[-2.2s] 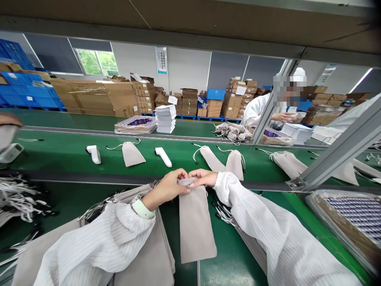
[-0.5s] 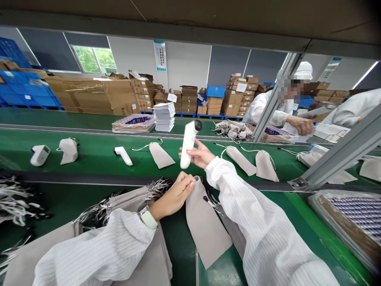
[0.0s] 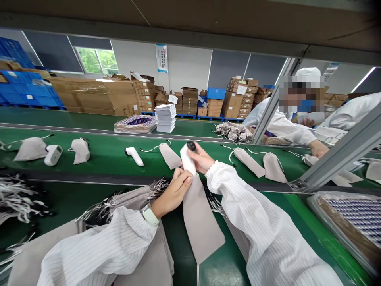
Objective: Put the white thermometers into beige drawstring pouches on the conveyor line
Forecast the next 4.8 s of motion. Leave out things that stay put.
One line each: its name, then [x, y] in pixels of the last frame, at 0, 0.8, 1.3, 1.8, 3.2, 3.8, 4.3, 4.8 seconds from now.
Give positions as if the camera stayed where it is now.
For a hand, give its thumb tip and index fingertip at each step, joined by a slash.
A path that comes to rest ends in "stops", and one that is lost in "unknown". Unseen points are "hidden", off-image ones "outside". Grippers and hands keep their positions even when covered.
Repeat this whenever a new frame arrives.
white thermometer: [135, 156] [135, 156] [135, 156] [135, 156] [199, 145] [202, 141] [190, 161] hidden
beige drawstring pouch: [201, 218] [200, 208] [222, 162] [291, 169] stops
beige drawstring pouch: hidden hidden hidden hidden [198, 235] [195, 233] [167, 224] hidden
stack of beige pouches: [149, 242] [149, 242] [144, 239] [196, 240] [201, 237] stops
left hand: [190, 177]/[193, 183] [178, 159]/[181, 172] [148, 202]/[147, 189] [196, 194]/[197, 189] [169, 219]/[179, 217] [192, 187]/[183, 192] [185, 166]/[185, 171] [183, 166]/[178, 184]
right hand: [187, 151]/[187, 146] [194, 165]/[187, 168] [220, 157]/[227, 156] unknown

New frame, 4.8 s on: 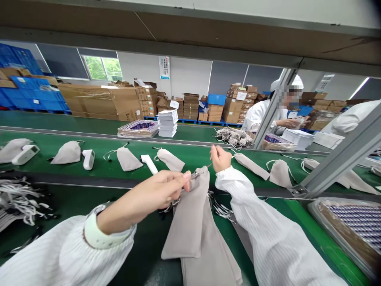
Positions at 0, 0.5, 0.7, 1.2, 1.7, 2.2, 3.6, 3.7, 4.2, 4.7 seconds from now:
white thermometer: [149, 164] [149, 164] [149, 164] [165, 165] [185, 161] [207, 146] hidden hidden hidden hidden
beige drawstring pouch: [188, 214] [188, 176] [214, 160] [266, 172] stops
beige drawstring pouch: hidden hidden [203, 238] [198, 234] [201, 232] [203, 234] [199, 223] [200, 225] [214, 162] [252, 173]
beige drawstring pouch: hidden hidden hidden hidden hidden hidden hidden hidden [213, 240] [186, 240]
left hand: [186, 169]/[181, 187] [192, 174]/[193, 177] [194, 201]/[197, 198] [184, 201]/[188, 199] [180, 203]/[186, 198] [181, 204]/[187, 203] [192, 179]/[186, 197] [193, 177]/[188, 196] [195, 196]/[194, 193] [180, 196]/[193, 194]
right hand: [210, 141]/[208, 150] [189, 156]/[193, 143] [212, 150]/[224, 138] [179, 171]/[175, 162] [184, 163]/[185, 157] [198, 151]/[207, 142] [209, 144]/[208, 154] [210, 144]/[207, 154] [216, 146]/[225, 142] [199, 164]/[199, 155]

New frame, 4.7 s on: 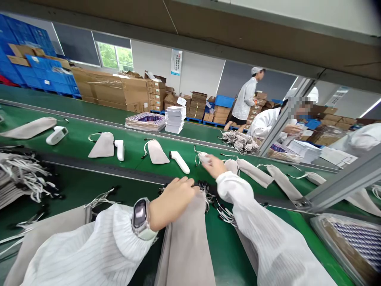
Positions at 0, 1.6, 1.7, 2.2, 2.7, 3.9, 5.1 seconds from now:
white thermometer: [120, 149] [120, 149] [120, 149] [120, 149] [120, 149] [205, 141] hidden
beige drawstring pouch: [189, 238] [180, 213] [174, 205] [183, 219] [221, 170] [332, 183] [332, 183]
beige drawstring pouch: hidden hidden hidden hidden [191, 240] [220, 229] [199, 212]
left hand: [185, 194]/[197, 193] [189, 158]/[190, 160] [187, 159]/[186, 160] [189, 153]/[193, 167] [186, 195]/[186, 196] [201, 186]/[190, 189] [200, 170]/[189, 189]
right hand: [204, 164]/[205, 155] [196, 148]/[190, 168] [201, 147]/[195, 161] [185, 183]/[179, 174] [223, 164]/[230, 162] [202, 151]/[202, 140] [220, 143]/[216, 150]

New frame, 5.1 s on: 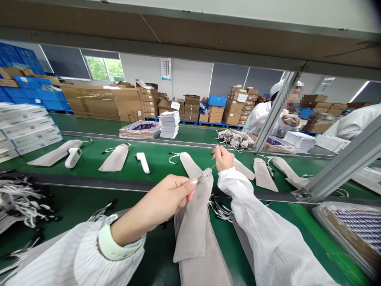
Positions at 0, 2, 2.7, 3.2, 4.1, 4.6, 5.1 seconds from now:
white thermometer: [143, 162] [179, 165] [192, 150] hidden hidden hidden hidden
beige drawstring pouch: [195, 218] [286, 183] stops
beige drawstring pouch: hidden [210, 243] [183, 211] [180, 206] [218, 167] [283, 176] [283, 176]
left hand: [193, 175]/[185, 196] [186, 211]/[182, 216] [185, 164]/[186, 166] [191, 182]/[180, 200] [189, 212]/[189, 200] [185, 201]/[186, 198] [188, 202]/[187, 195]
right hand: [214, 144]/[211, 151] [178, 164]/[178, 165] [189, 142]/[186, 139] [209, 140]/[206, 145] [212, 155]/[216, 151] [193, 183]/[190, 180] [198, 198]/[191, 190]

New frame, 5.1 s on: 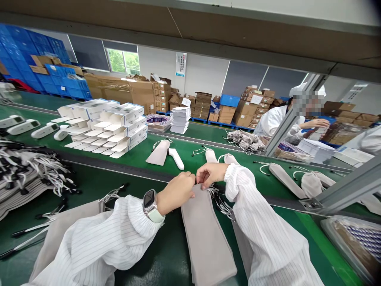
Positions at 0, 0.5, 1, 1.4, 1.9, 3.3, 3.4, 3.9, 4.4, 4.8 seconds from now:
white thermometer: [176, 158] [176, 158] [194, 161] [201, 150] hidden hidden hidden hidden hidden hidden
beige drawstring pouch: [207, 233] [207, 235] [212, 221] [215, 212] [211, 194] [239, 142] [244, 151] [258, 173] stops
left hand: [195, 194]/[194, 188] [197, 194]/[194, 189] [203, 177]/[193, 184] [203, 172]/[200, 178] [197, 161]/[199, 165] [210, 188]/[212, 190] [208, 191]/[209, 189] [209, 202]/[207, 187] [206, 206]/[209, 188] [207, 206]/[201, 191]
right hand: [204, 192]/[198, 184] [201, 193]/[201, 189] [195, 161]/[201, 153] [201, 154]/[206, 145] [205, 136]/[197, 148] [242, 135]/[245, 135] [247, 143]/[251, 143] [217, 150]/[215, 149] [193, 173]/[190, 174] [199, 174]/[195, 173]

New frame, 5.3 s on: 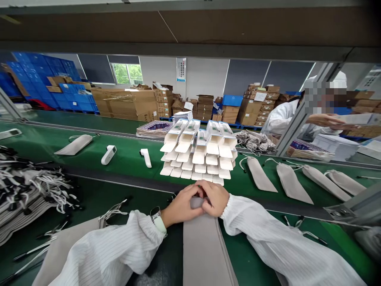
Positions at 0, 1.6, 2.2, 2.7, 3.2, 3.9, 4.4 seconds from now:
white thermometer: [146, 157] [166, 157] [217, 152] hidden hidden hidden hidden
beige drawstring pouch: [204, 246] hidden [216, 252] [190, 241] [192, 220] [211, 164] [216, 170]
left hand: [204, 207]/[203, 200] [204, 213]/[210, 202] [211, 204]/[201, 214] [197, 177]/[197, 185] [192, 183]/[183, 194] [217, 204]/[213, 217] [213, 238]/[210, 246]
right hand: [208, 201]/[197, 187] [169, 166]/[170, 158] [213, 162]/[224, 135] [199, 165]/[199, 181] [228, 150]/[221, 157] [213, 164]/[222, 151] [214, 178]/[214, 166]

